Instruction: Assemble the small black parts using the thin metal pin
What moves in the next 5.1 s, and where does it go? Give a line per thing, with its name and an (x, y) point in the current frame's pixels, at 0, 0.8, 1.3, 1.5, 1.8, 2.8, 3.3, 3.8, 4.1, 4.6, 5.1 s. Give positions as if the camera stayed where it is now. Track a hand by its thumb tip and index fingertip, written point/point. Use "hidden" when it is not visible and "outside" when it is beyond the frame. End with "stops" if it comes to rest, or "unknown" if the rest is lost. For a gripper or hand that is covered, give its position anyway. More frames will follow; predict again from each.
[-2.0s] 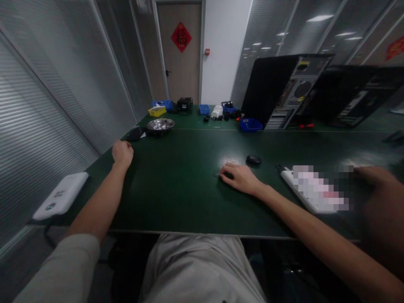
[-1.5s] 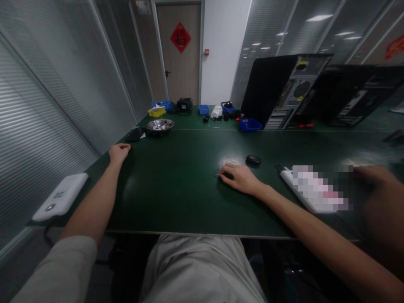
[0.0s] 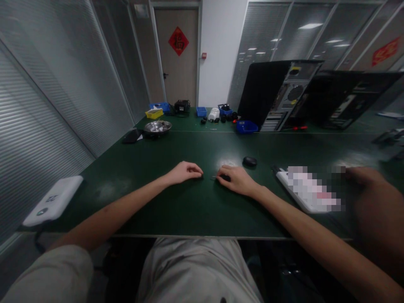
small black part: (202, 177) (207, 183) (208, 183) (209, 181) (208, 182) (200, 174) (129, 151) (128, 150) hidden hidden hidden
left hand: (199, 175)/(201, 173) (204, 184)/(207, 181) (206, 183)/(211, 181) (205, 184)/(213, 179) (202, 185)/(212, 180) (199, 176)/(203, 173) (129, 151)/(129, 148) stops
right hand: (220, 180)/(218, 179) (213, 184)/(212, 184) (213, 184)/(211, 184) (214, 182)/(213, 182) (215, 183)/(215, 183) (220, 182)/(218, 182) stops

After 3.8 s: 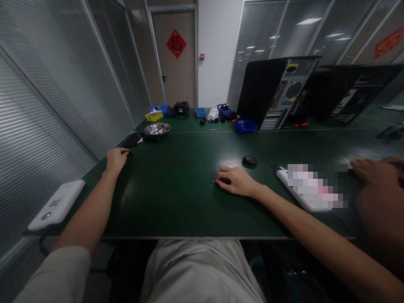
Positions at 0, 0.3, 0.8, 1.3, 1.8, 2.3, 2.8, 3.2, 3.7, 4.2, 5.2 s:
small black part: hidden hidden hidden hidden (162, 157) (206, 181) (207, 184) (207, 184) (206, 183) (200, 182) (126, 155)

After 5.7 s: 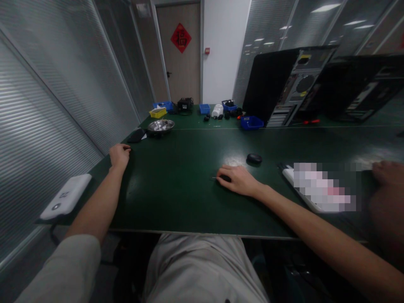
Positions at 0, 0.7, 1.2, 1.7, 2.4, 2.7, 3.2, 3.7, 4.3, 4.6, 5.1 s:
small black part: hidden hidden hidden (166, 147) (209, 177) stops
left hand: (130, 150)/(131, 148) (128, 152)/(128, 150) (129, 151)/(127, 151) (165, 149)/(165, 148) (207, 179)/(210, 174) (207, 179)/(211, 176) (207, 179)/(211, 177) (207, 179)/(211, 177) (207, 179)/(211, 176) (207, 180)/(211, 178) (205, 180)/(214, 173)

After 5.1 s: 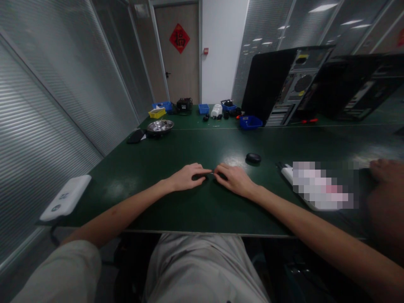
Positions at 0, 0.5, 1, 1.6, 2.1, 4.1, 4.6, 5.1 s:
small black-handled screwdriver with thin metal shaft: (220, 174) (226, 171) (225, 170) (225, 171) (225, 171) hidden (214, 233) (217, 199)
small black part: (207, 178) (205, 177) (207, 178) (131, 149) hidden hidden hidden hidden
left hand: (205, 180)/(213, 173) (201, 179)/(211, 175) (204, 181)/(211, 178) (134, 150)/(133, 147) (131, 148)/(131, 147) (130, 150)/(131, 149) (130, 151)/(131, 149) (178, 160)/(180, 158)
right hand: (216, 176)/(216, 175) (223, 173)/(224, 173) stops

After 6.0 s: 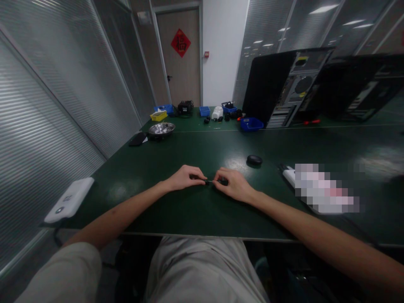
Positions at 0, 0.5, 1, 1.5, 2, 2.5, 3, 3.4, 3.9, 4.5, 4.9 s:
small black part: (207, 182) (207, 182) (207, 183) (209, 183) (210, 182) (169, 154) (134, 152) hidden hidden hidden hidden
small black part: hidden hidden hidden hidden hidden hidden hidden hidden hidden (141, 150) (203, 175)
left hand: (204, 185)/(207, 182) (204, 185)/(208, 182) (205, 187)/(210, 181) (205, 185)/(214, 182) (207, 185)/(214, 183) (168, 157)/(171, 152) (134, 152)/(135, 150) (133, 152)/(135, 150) (134, 152)/(135, 151) (141, 149)/(141, 150) (201, 174)/(200, 173)
right hand: (215, 183)/(216, 183) (215, 183)/(216, 183) (211, 182)/(212, 183) (216, 182)/(217, 181) (224, 180)/(225, 180) (220, 181)/(222, 182) (220, 182)/(222, 182) (220, 182)/(221, 182) (220, 182)/(221, 183) (219, 181)/(220, 181) (217, 179)/(218, 179)

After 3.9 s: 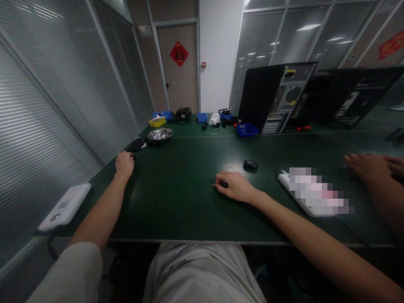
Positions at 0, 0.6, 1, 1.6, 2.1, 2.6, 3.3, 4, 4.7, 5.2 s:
small black part: hidden (140, 155) (202, 180) (207, 186) (207, 186) (208, 186) (208, 184) (210, 188) (155, 155) (135, 158)
left hand: (133, 157)/(134, 156) (140, 155)/(140, 155) (199, 179)/(198, 177) (205, 187)/(207, 184) (204, 187)/(207, 184) (206, 188)/(209, 185) (204, 188)/(212, 182) (208, 191)/(214, 188) (156, 157)/(156, 153) (136, 158)/(135, 155)

